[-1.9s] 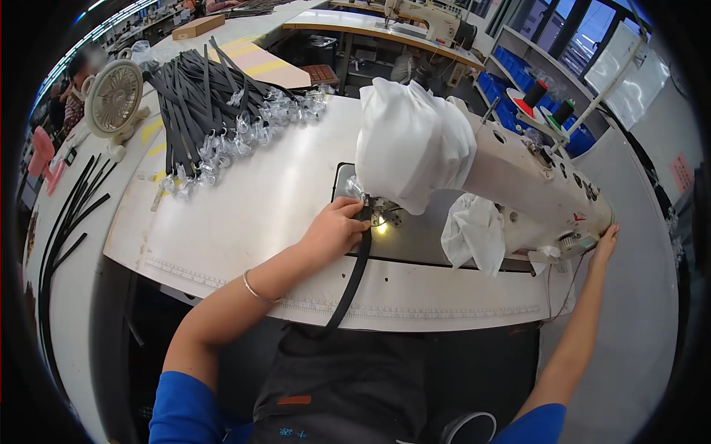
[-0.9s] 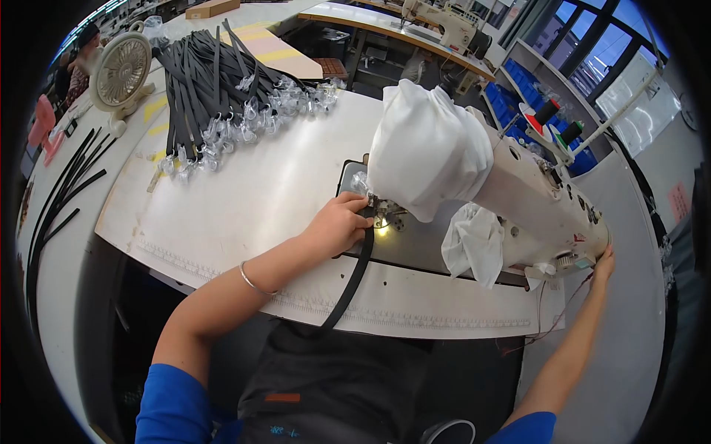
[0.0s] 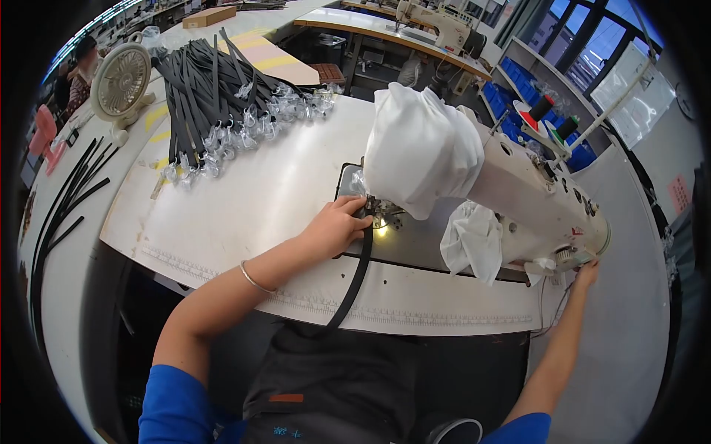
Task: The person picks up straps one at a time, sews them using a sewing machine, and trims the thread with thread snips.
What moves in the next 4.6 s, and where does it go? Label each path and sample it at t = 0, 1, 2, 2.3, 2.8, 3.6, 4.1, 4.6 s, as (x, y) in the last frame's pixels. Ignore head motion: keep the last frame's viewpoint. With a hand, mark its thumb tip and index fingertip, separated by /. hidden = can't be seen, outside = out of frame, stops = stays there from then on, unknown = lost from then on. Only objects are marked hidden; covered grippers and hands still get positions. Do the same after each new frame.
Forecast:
black strap with metal clasp: hidden hidden (328, 149) (328, 152) (328, 156) (112, 119) (34, 250) hidden
black strap with metal clasp: (358, 280) (366, 248) (361, 288) (359, 300) (364, 245) (365, 230) (363, 238) (370, 252)
thread snips: hidden (374, 302) (368, 231) (357, 208) (373, 298) (375, 293) (374, 294) (373, 307)
left hand: (357, 232)/(371, 221) (346, 196)/(357, 184) (327, 218)/(330, 201) (326, 228)/(331, 213) (325, 230)/(333, 214) unknown
right hand: (600, 256)/(594, 255) (358, 292)/(359, 279) (368, 246)/(377, 224) (359, 221)/(347, 191) (356, 288)/(354, 279) (362, 281)/(358, 275) (359, 282)/(358, 275) (357, 293)/(365, 286)

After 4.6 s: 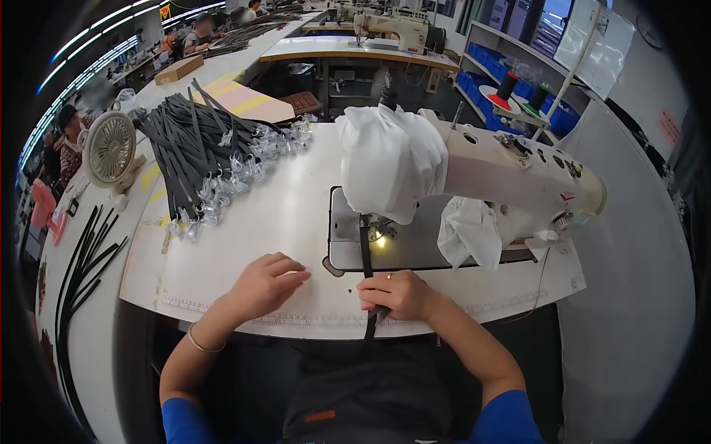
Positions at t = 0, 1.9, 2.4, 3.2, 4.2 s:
left hand: (294, 282)/(302, 275) (358, 271)/(362, 257) (357, 272)/(361, 256) (358, 271)/(362, 255) (356, 270)/(358, 244)

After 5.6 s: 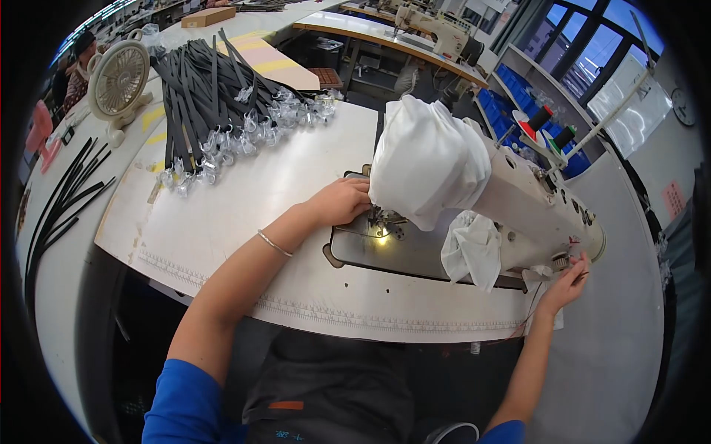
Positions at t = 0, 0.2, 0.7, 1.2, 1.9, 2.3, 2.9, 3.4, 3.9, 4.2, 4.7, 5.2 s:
black strap with metal clasp: (377, 133) (377, 132) (378, 128) (322, 144) (324, 142) (322, 141) (325, 141) (323, 179) (334, 183) (331, 184) (341, 195) (306, 243)
thread snips: (579, 277) hidden hidden hidden hidden hidden hidden hidden hidden hidden (482, 295) (380, 299)
left hand: (368, 209)/(370, 206) (368, 208)/(370, 204) (366, 209)/(371, 206) (361, 225)/(356, 218) (362, 221)/(355, 218) (362, 220)/(357, 215) (362, 219)/(357, 214) (359, 273)/(361, 266) (369, 266)/(372, 255) (369, 263)/(371, 252) (364, 289)/(368, 269) (350, 362)/(367, 341)
right hand: (580, 263)/(579, 253) (606, 249)/(609, 242) (598, 254)/(592, 255) (594, 256)/(590, 257) (598, 256)/(592, 258) (599, 256)/(591, 257) (602, 249)/(594, 252) (601, 249)/(594, 254) (596, 258)/(588, 255) (594, 272)/(588, 268) (474, 281)/(475, 277) (366, 294)/(363, 279)

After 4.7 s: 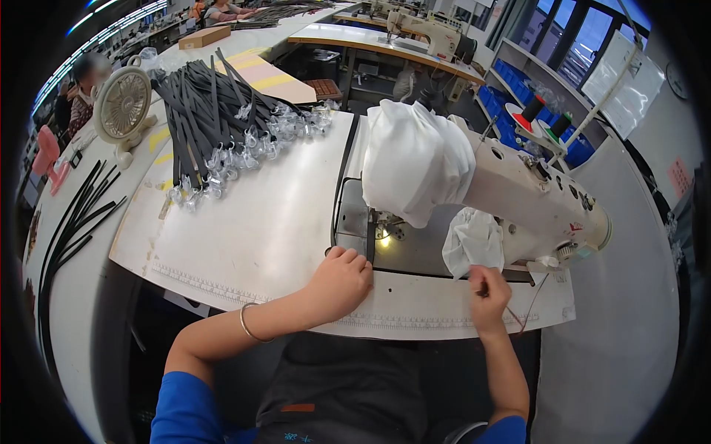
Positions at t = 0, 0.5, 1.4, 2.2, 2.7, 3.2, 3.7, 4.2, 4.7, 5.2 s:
black strap with metal clasp: (338, 200) (307, 248) (375, 316) (364, 266) (365, 263) (367, 261) (368, 257) stops
black strap with metal clasp: hidden hidden hidden hidden (166, 149) (150, 187) (137, 243) (268, 341) (307, 313) (338, 291)
thread snips: (483, 289) (381, 297) (383, 311) stops
left hand: (366, 289)/(368, 269) (354, 360)/(370, 338) (353, 385)/(348, 381) (340, 380)/(351, 360) (169, 189)/(179, 179) (195, 242)/(188, 229) (275, 354)/(276, 346) (269, 337)/(294, 322) (333, 260)/(345, 251) (360, 260)/(363, 242)
right hand: (475, 275)/(475, 271) (368, 293)/(364, 279) (370, 300)/(369, 294) stops

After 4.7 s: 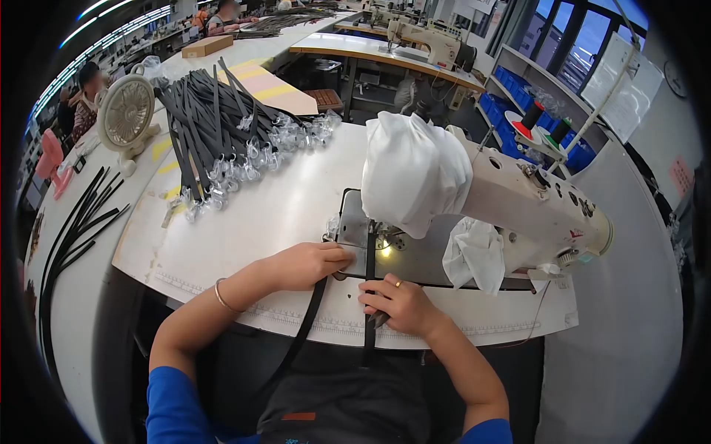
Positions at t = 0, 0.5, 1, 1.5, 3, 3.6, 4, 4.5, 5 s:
black strap with metal clasp: (371, 261) (371, 263) (373, 263) (372, 277) (372, 233) stops
black strap with metal clasp: (308, 322) (339, 301) (336, 304) (336, 308) (358, 309) stops
thread snips: (380, 319) (380, 318) (381, 319) (558, 218) (518, 284) hidden hidden hidden hidden
left hand: (333, 271)/(345, 261) (360, 270)/(363, 253) (360, 279)/(367, 252) (363, 279)/(369, 251) (361, 260)/(372, 249) (362, 255)/(374, 239) stops
right hand: (368, 308)/(367, 300) (368, 309)/(367, 300) (370, 309)/(368, 298) (552, 205)/(560, 183) (512, 267)/(523, 252) (588, 247)/(594, 239) (614, 229)/(611, 234) (612, 234)/(607, 240) (614, 230)/(613, 234)

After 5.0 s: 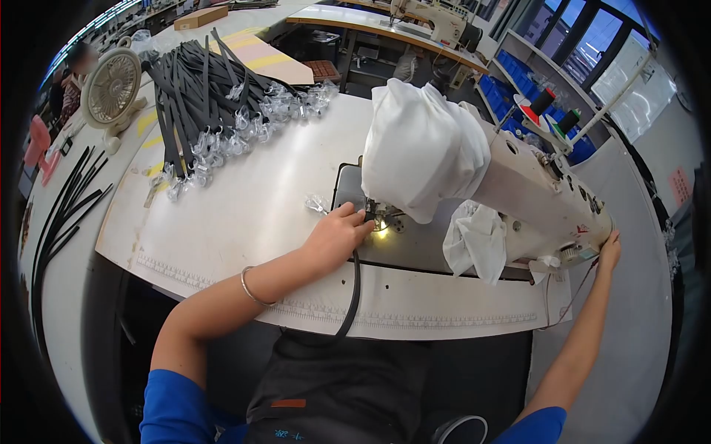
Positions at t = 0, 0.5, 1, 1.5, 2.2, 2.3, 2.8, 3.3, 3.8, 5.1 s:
black strap with metal clasp: (355, 295) (357, 294) (356, 294) (357, 294) (357, 294) (356, 294) (358, 296) (356, 298) (357, 294) (333, 283)
left hand: (357, 236)/(369, 224) (354, 236)/(370, 221) (356, 233)/(369, 219) (357, 234)/(369, 219) (359, 231)/(367, 220) (359, 231)/(367, 220) (358, 233)/(369, 220) (359, 233)/(368, 220) (357, 233)/(370, 219) (338, 236)/(355, 224)
right hand: (614, 228)/(613, 232) (612, 241)/(607, 242) (614, 227)/(609, 234) (610, 243)/(603, 243) (614, 231)/(610, 235) (612, 235)/(606, 238) (612, 233)/(606, 237) (611, 238)/(606, 241) (604, 253)/(597, 246) (613, 229)/(611, 231)

